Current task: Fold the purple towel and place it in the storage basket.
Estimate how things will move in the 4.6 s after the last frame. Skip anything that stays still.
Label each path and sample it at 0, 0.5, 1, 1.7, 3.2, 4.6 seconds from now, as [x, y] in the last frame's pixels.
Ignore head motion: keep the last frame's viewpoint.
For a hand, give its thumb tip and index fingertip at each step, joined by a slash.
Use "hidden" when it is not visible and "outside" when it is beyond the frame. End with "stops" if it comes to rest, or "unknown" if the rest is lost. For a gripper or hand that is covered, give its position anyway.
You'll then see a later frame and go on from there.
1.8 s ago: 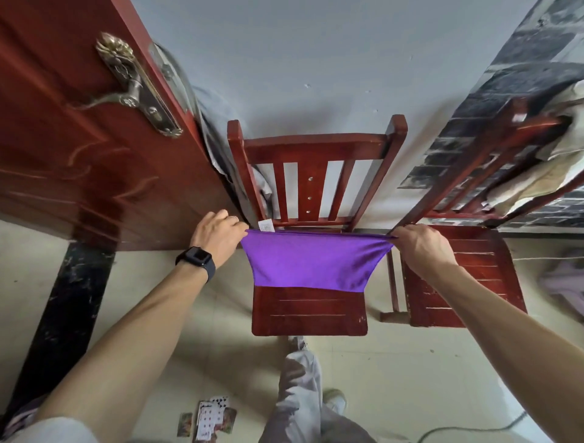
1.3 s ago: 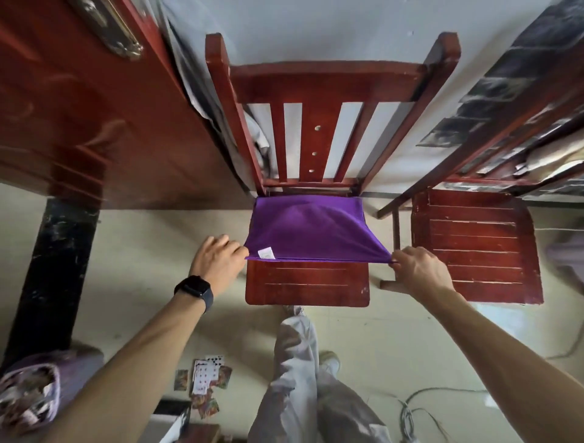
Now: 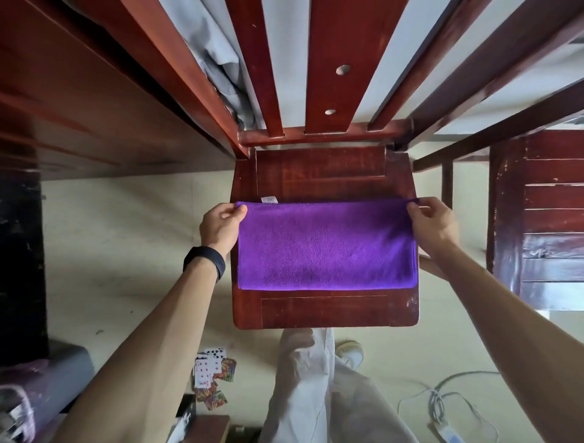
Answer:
purple towel: [327, 245] [327, 244] [324, 243] [352, 242] [349, 264] [346, 249]
left hand: [246, 204]/[244, 209] [251, 209]/[236, 201] [281, 240]/[265, 211] [351, 259]/[362, 234] [313, 235]/[304, 245] [333, 253]/[326, 216]
right hand: [411, 201]/[410, 203] [406, 208]/[422, 200] [374, 231]/[387, 203] [373, 329]/[390, 324] [399, 244]/[397, 248] [356, 253]/[383, 228]

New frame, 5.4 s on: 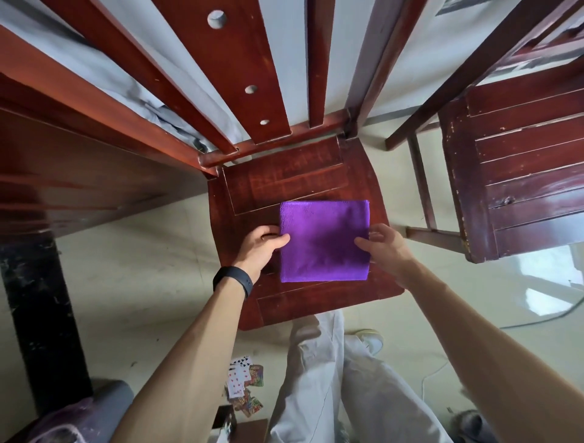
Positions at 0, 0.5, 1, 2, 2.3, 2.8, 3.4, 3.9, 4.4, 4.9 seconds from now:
purple towel: [325, 241] outside hidden hidden hidden hidden hidden hidden outside outside
left hand: [289, 238]/[285, 231] [462, 257]/[470, 223] unknown
right hand: [355, 241]/[360, 234] outside unknown

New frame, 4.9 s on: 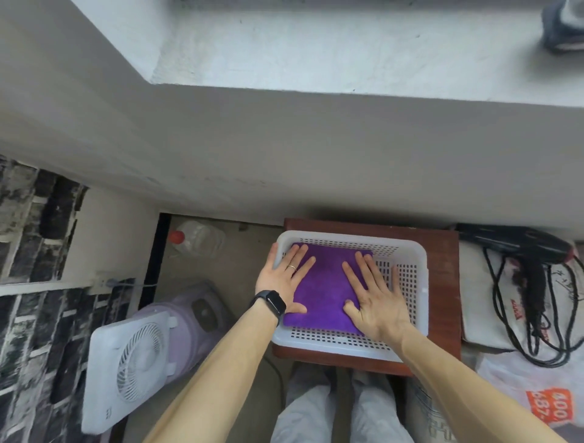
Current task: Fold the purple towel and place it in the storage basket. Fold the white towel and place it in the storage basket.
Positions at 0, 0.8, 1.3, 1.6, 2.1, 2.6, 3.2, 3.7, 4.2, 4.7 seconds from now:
purple towel: [328, 288] [327, 383] hidden hidden hidden hidden hidden hidden hidden hidden
left hand: [310, 305]/[312, 252] outside outside unknown
right hand: [346, 297]/[349, 261] outside outside unknown

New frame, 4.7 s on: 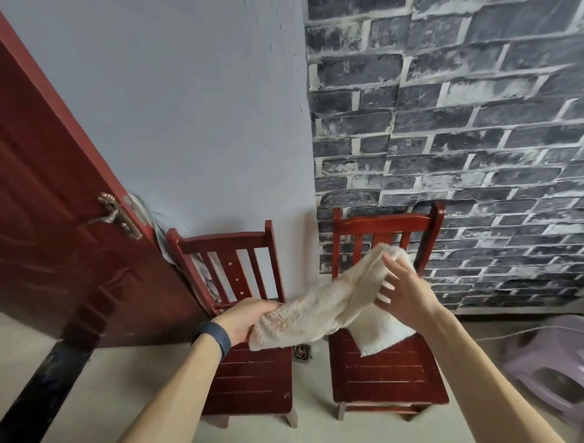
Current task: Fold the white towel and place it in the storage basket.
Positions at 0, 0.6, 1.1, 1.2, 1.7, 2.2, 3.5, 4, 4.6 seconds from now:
white towel with orange pattern: [339, 306] [301, 319] [323, 337] [321, 345] [314, 316] [298, 339] [256, 361] [262, 364] [259, 358]
left hand: [284, 306]/[287, 312] [260, 282]/[269, 291] [268, 345]/[269, 341] [270, 348]/[272, 344] [245, 292]/[248, 294] [238, 338]/[235, 318] [207, 315]/[205, 313] [211, 380]/[206, 382] [208, 376]/[209, 377]
right hand: [381, 255]/[377, 252] [332, 300]/[339, 295] [362, 288]/[358, 281] [370, 289]/[365, 280] [378, 277]/[373, 279] [359, 310]/[358, 312] [277, 314]/[283, 304] [282, 374]/[291, 373] [280, 367]/[288, 370]

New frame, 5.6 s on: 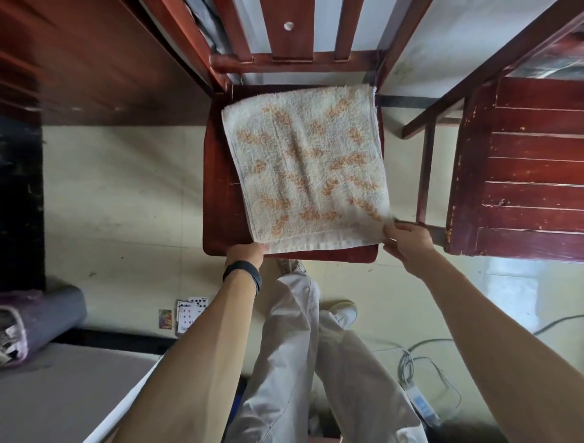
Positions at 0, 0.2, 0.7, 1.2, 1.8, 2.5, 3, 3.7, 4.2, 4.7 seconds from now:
white towel with orange pattern: [308, 170] [311, 171] [320, 260] [296, 288] [277, 41] [287, 221] [292, 203] [293, 200] [292, 199] [312, 185]
left hand: [264, 246]/[253, 250] [255, 243]/[253, 243] [150, 273]/[173, 241] [80, 226]/[90, 219] [66, 25]/[67, 15] [208, 266]/[211, 265] [222, 170]/[223, 172] [237, 167]/[222, 157] [268, 196]/[255, 164] [305, 166]/[346, 146]
right hand: [384, 228]/[386, 228] [396, 228]/[397, 229] [500, 249]/[501, 236] [543, 258]/[562, 249] [532, 70]/[542, 30] [372, 269]/[372, 270] [368, 180]/[368, 182] [364, 172]/[376, 170] [314, 201]/[327, 171] [305, 262]/[324, 233]

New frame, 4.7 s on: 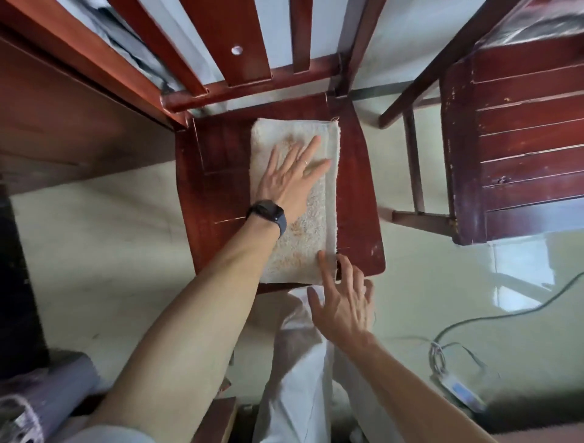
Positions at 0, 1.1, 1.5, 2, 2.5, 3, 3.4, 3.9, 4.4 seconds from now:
white towel with orange pattern: [301, 206] [297, 259] [294, 226] [297, 217] [297, 216] [298, 217] [352, 228] hidden hidden
left hand: [289, 187]/[327, 157] [271, 338]/[274, 318] [255, 205]/[254, 218] [259, 183]/[250, 191] [284, 226]/[278, 192] [267, 216]/[267, 224] [301, 228]/[302, 214] unknown
right hand: [312, 289]/[324, 254] [355, 333]/[342, 314] [329, 201]/[334, 216] [327, 174]/[337, 187] [311, 214]/[326, 183] [323, 207]/[334, 203] [396, 223]/[401, 210] unknown

